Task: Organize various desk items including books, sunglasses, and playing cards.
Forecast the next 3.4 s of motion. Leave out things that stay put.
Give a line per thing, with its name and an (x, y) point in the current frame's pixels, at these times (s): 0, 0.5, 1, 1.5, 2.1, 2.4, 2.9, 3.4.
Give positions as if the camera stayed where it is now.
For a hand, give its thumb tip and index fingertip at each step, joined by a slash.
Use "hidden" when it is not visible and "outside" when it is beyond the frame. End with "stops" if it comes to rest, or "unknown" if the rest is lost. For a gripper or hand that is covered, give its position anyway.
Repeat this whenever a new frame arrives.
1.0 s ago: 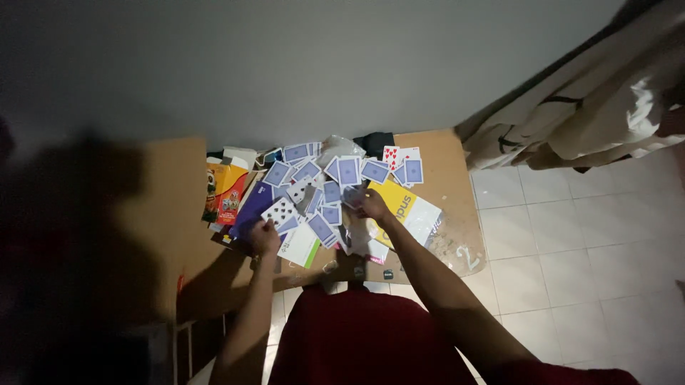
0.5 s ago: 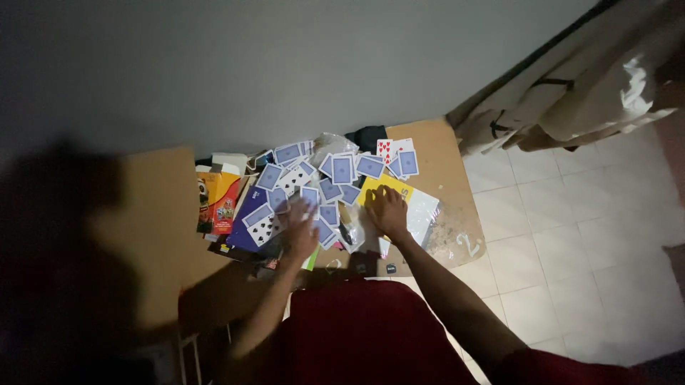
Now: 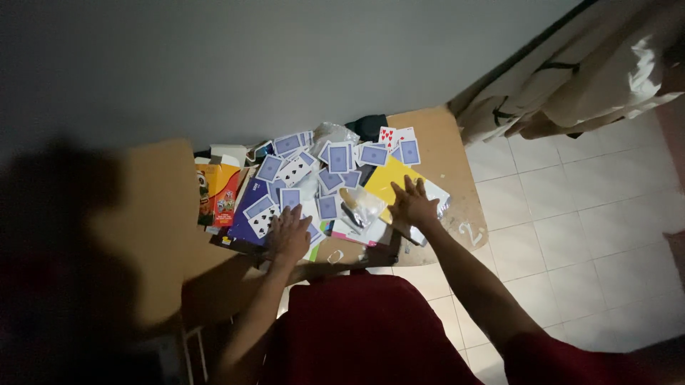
yellow and white Campus notebook: (407, 194) (409, 187) (415, 175) stops
blue-backed playing card: (311, 233) (300, 227) stops
left hand: (309, 234)/(310, 215) (307, 255)/(291, 222) (301, 248)/(286, 221) (273, 235)/(249, 221) (308, 242)/(310, 246) (311, 243)/(310, 246) (292, 161)/(286, 188) (269, 101)/(275, 172)
right hand: (388, 210)/(393, 184) (384, 217)/(402, 179) (397, 194)/(402, 181) (364, 227)/(370, 224) (359, 239)/(361, 238) (357, 233)/(364, 236) (345, 166)/(355, 188) (399, 82)/(388, 158)

